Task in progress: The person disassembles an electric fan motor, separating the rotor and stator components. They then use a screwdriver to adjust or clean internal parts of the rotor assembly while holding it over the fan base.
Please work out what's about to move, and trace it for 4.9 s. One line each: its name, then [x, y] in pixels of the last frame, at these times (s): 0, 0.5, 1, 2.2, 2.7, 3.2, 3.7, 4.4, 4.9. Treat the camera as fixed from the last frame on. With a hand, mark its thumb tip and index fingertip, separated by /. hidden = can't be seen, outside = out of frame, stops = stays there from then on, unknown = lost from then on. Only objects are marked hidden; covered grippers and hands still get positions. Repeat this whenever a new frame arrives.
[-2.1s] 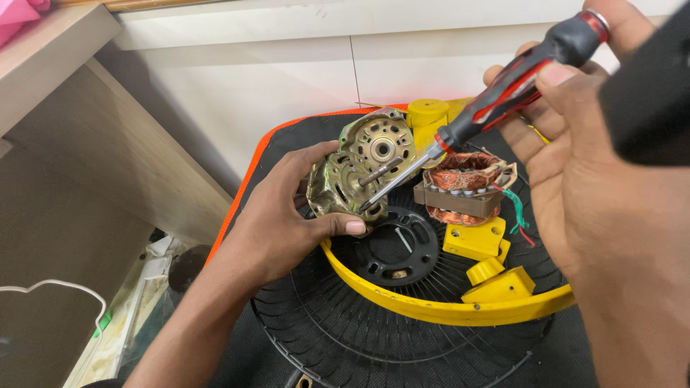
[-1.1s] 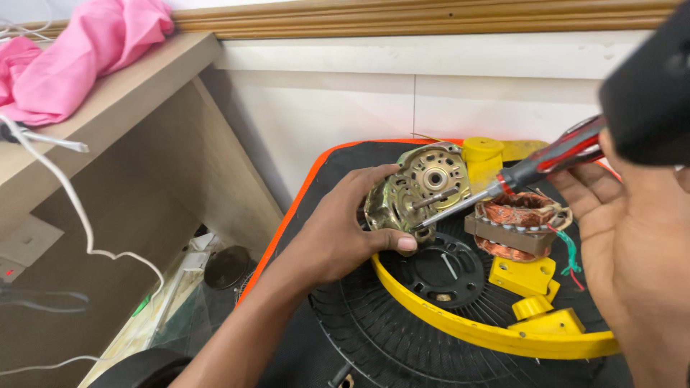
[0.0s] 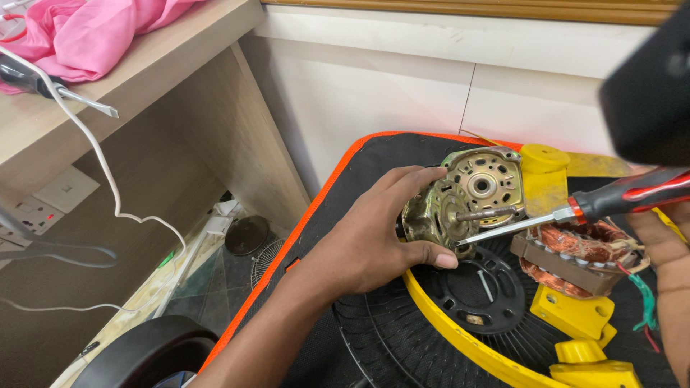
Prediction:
red and black screwdriver: [598, 204] [602, 201] [601, 205] [592, 206] [603, 199] [607, 199] [608, 197] [616, 191] [617, 195]
right hand: [674, 203]/[652, 181] outside/[680, 189] outside outside/[660, 194] outside outside outside outside outside

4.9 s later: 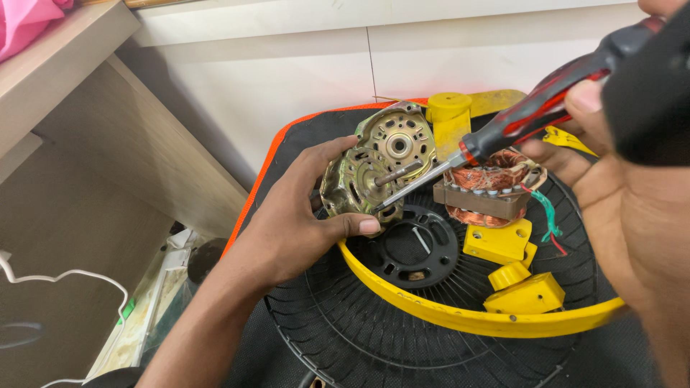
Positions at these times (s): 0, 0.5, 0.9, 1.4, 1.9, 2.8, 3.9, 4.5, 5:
red and black screwdriver: [505, 126] [506, 126] [506, 126] [507, 130] [524, 128] [424, 215] [427, 163] stops
right hand: [592, 98]/[593, 54] [613, 95]/[571, 81] [589, 102]/[568, 82] [618, 97]/[565, 88] [631, 87]/[607, 67] [437, 153]/[434, 124] [372, 220]/[366, 177] [375, 239]/[368, 174] [374, 230]/[381, 192]

